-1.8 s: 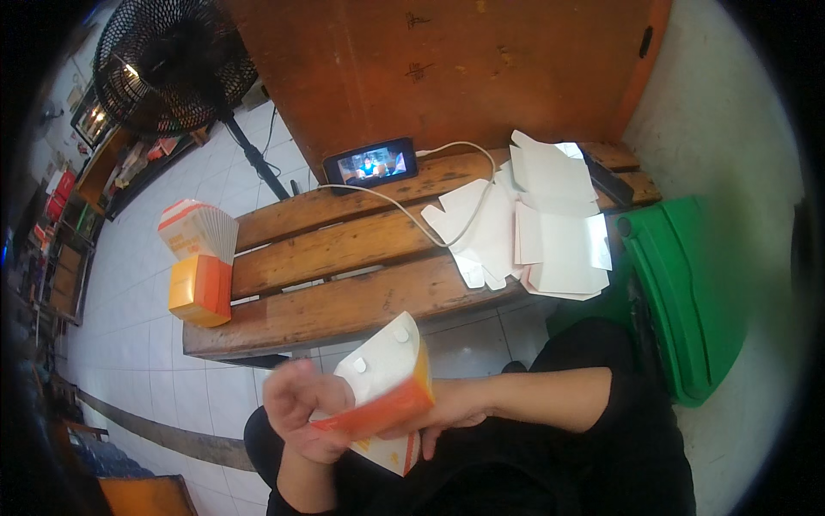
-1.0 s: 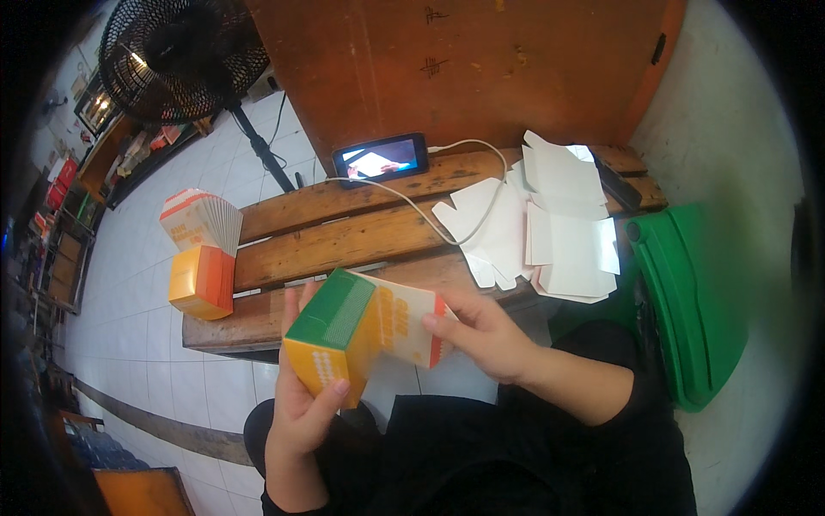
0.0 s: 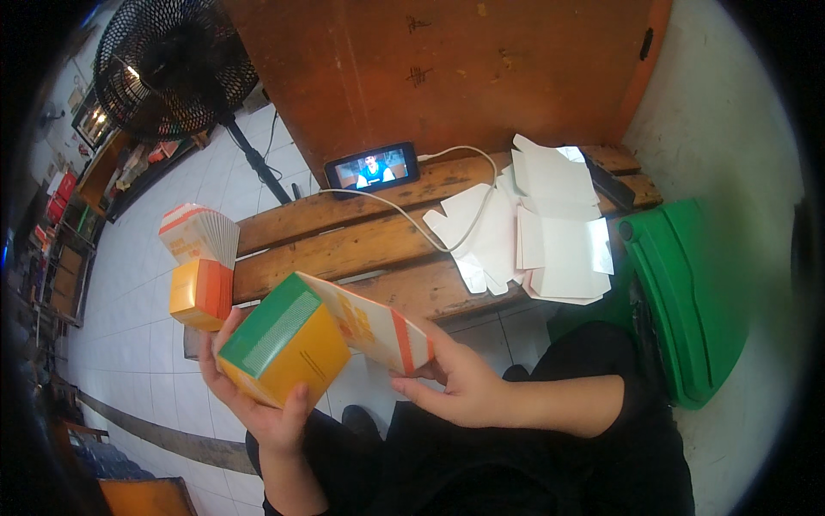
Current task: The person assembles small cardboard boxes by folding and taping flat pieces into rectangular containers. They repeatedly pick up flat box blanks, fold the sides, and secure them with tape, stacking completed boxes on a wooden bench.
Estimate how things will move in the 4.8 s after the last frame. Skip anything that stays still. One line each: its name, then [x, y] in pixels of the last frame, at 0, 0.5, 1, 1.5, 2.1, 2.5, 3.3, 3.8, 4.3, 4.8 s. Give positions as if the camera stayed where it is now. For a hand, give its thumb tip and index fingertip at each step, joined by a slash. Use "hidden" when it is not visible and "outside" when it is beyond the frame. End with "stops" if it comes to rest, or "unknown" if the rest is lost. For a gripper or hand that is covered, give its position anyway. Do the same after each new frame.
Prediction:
yellow, orange and green cardboard food box: [309, 338] [49, 362] [125, 290] [160, 281] [172, 278] [185, 267] stops
yellow, orange and green cardboard food box: [561, 219] [561, 219] [561, 219] [561, 219] [551, 215] [554, 215] [511, 151] [264, 144] [197, 333] [211, 323]
left hand: [298, 381]/[210, 332] [285, 340]/[185, 294] [189, 285]/[145, 304] [215, 291]/[173, 287] [221, 296]/[187, 284] [379, 311]/[371, 276] [470, 392]/[455, 363] [280, 370]/[274, 338] [267, 359]/[264, 331] [311, 362]/[312, 349]
right hand: [397, 388]/[391, 312] [294, 289]/[274, 252] [168, 260]/[148, 233] [212, 246]/[220, 241] [535, 194]/[558, 151] [578, 241]/[590, 186] [597, 167]/[600, 150] [303, 340]/[293, 250] [307, 384]/[302, 371] [321, 367]/[324, 353]

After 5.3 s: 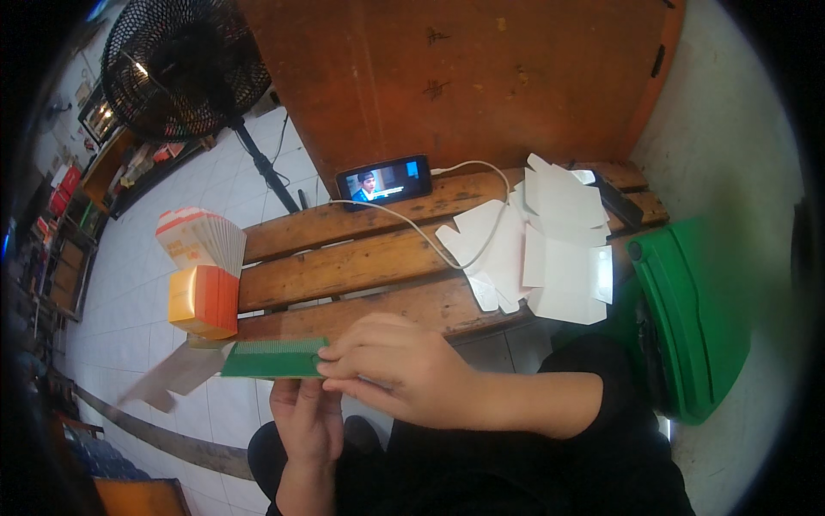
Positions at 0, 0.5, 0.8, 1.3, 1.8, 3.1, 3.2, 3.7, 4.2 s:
yellow, orange and green cardboard food box: [232, 359] [282, 363] [252, 380] [298, 428] [270, 427] [317, 375] [307, 374] [307, 400] [304, 417]
left hand: [304, 375]/[305, 349] [222, 370]/[258, 337] [272, 387]/[246, 362] [303, 402]/[273, 377] [302, 401]/[270, 369] [251, 433]/[243, 424] [245, 432]/[234, 422] [229, 443]/[265, 391] [217, 465]/[255, 387]
right hand: [334, 388]/[331, 371] [351, 384]/[359, 380] [346, 377]/[329, 361] [344, 407]/[355, 394] [339, 407]/[340, 393] [351, 448]/[331, 442] [353, 450]/[338, 445] [349, 462]/[336, 450] [340, 437]/[318, 401]

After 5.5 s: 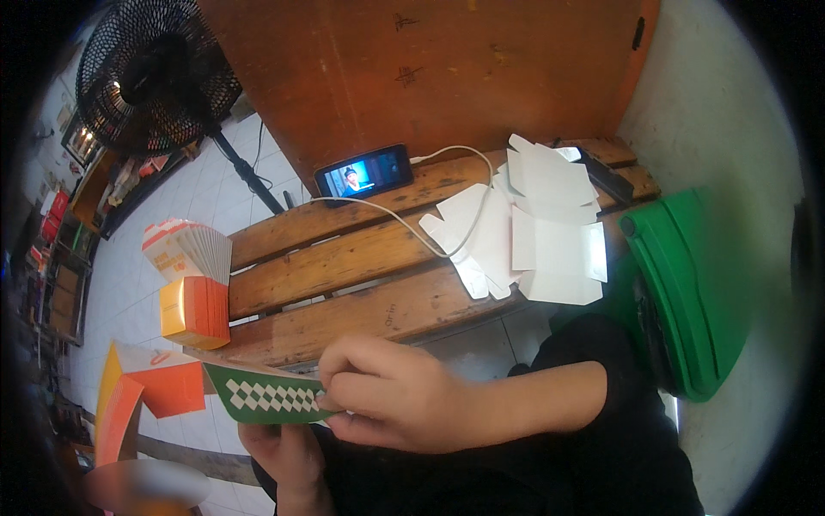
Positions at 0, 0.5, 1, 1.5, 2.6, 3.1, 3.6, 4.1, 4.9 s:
yellow, orange and green cardboard food box: [200, 393] [214, 410] [213, 342] [234, 348] [271, 378] [288, 378] [292, 384] [293, 396] [290, 353]
left hand: [291, 402]/[269, 376] [298, 404]/[268, 379] [288, 400]/[275, 365] [234, 399]/[199, 371] [310, 400]/[290, 360] [238, 415]/[252, 357] [268, 411]/[233, 389] [314, 416]/[258, 407] [278, 406]/[242, 379]
right hand: [335, 426]/[342, 407] [328, 422]/[337, 405] [323, 411]/[316, 387] [330, 467]/[314, 442] [319, 414]/[324, 399] [332, 393]/[340, 380] [329, 396]/[308, 376] [328, 418]/[321, 394] [320, 420]/[291, 395]

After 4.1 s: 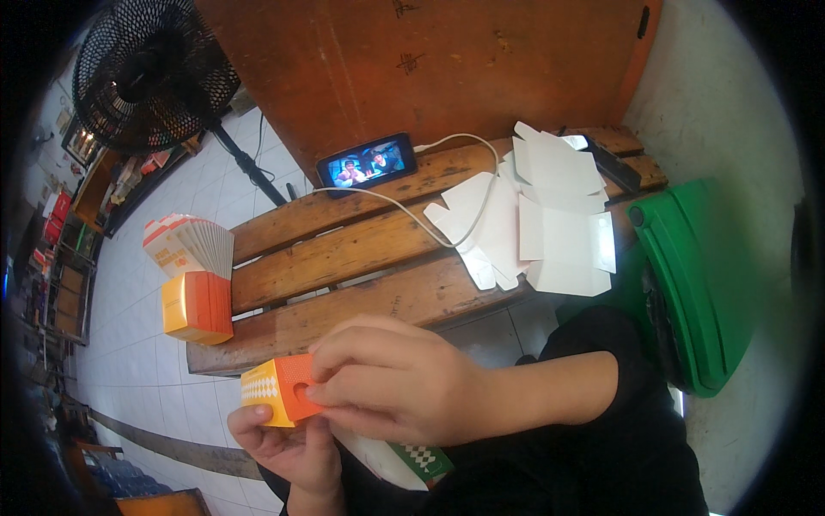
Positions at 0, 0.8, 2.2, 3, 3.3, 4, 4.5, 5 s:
yellow, orange and green cardboard food box: [294, 393] [291, 348] [259, 314] [173, 294] [188, 281] [184, 283] [187, 299] [187, 299]
yellow, orange and green cardboard food box: [563, 209] [563, 209] [563, 209] [563, 209] [563, 209] [560, 191] [543, 193] [557, 204]
left hand: [316, 412]/[259, 404] [280, 402]/[244, 375] [225, 363]/[210, 333] [204, 312]/[169, 320] [208, 295]/[177, 304] [249, 302]/[179, 297] [425, 314]/[377, 262] [466, 355]/[443, 304]
right hand: [330, 415]/[323, 391] [323, 417]/[292, 392] [359, 310]/[357, 251] [158, 246]/[140, 226] [192, 231]/[182, 219] [587, 203]/[597, 165] [574, 203]/[578, 157] [592, 194]/[591, 160]

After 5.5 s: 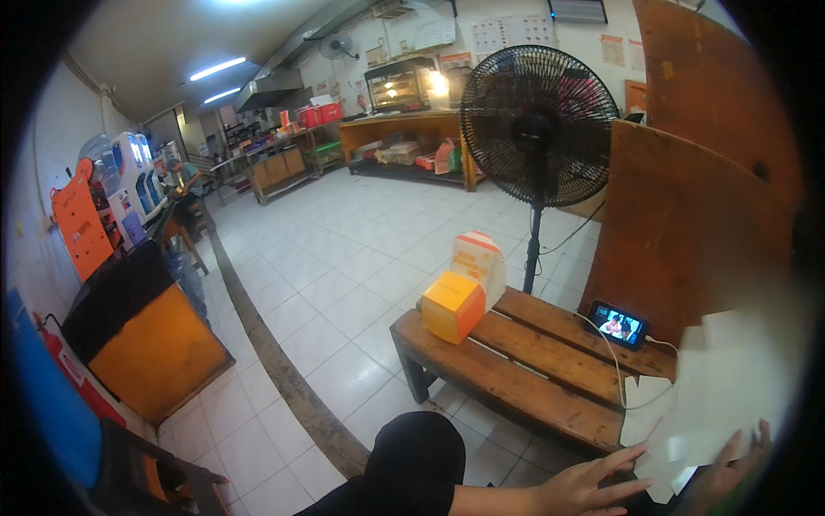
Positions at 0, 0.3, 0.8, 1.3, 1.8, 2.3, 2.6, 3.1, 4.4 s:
yellow, orange and green cardboard food box: [722, 393] [671, 393] [635, 284] [517, 342] [508, 349] [518, 351] [513, 380] [513, 365] [495, 419]
left hand: [616, 506]/[640, 476] [610, 485]/[621, 455] [566, 415]/[567, 404] [548, 400]/[552, 392] [550, 414]/[551, 397] [546, 411]/[546, 385] [498, 381]/[539, 372] [512, 378]/[508, 359] [534, 405]/[531, 373]
right hand: [729, 438]/[756, 417] [690, 432]/[715, 418] [592, 427]/[605, 405] [567, 415]/[576, 401] [562, 418]/[562, 408] [565, 423]/[568, 419] [563, 424]/[586, 425] [577, 417]/[581, 397] [557, 434]/[577, 421]

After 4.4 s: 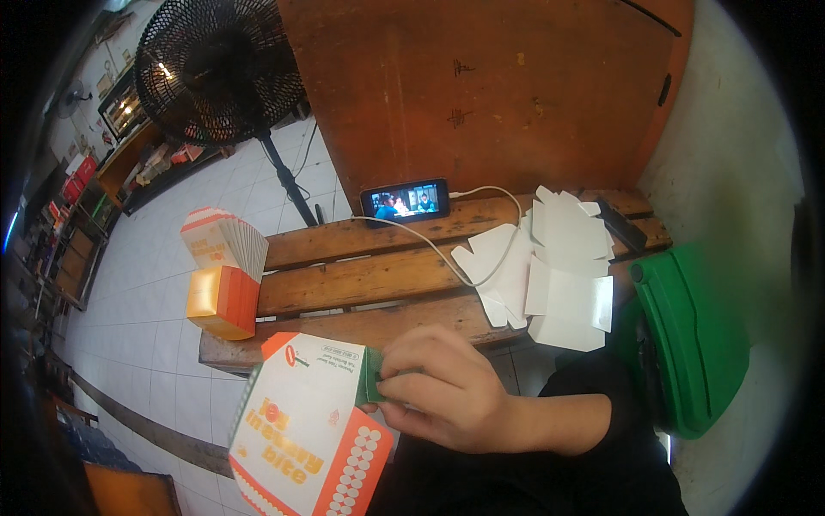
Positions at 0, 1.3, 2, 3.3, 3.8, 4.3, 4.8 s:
yellow, orange and green cardboard food box: [309, 419] [363, 358] [347, 376] [347, 371] [348, 358] [292, 290] [231, 368]
left hand: [344, 370]/[307, 344] [272, 413]/[280, 353] [343, 401]/[287, 383] [342, 399]/[287, 372] [343, 385]/[274, 330] [311, 373]/[281, 333] [337, 362]/[327, 348]
right hand: [383, 403]/[386, 386] [388, 393]/[369, 373] [383, 410]/[377, 389] [367, 403]/[355, 373] [374, 394]/[372, 365] [363, 390]/[349, 335] [373, 386]/[375, 372]

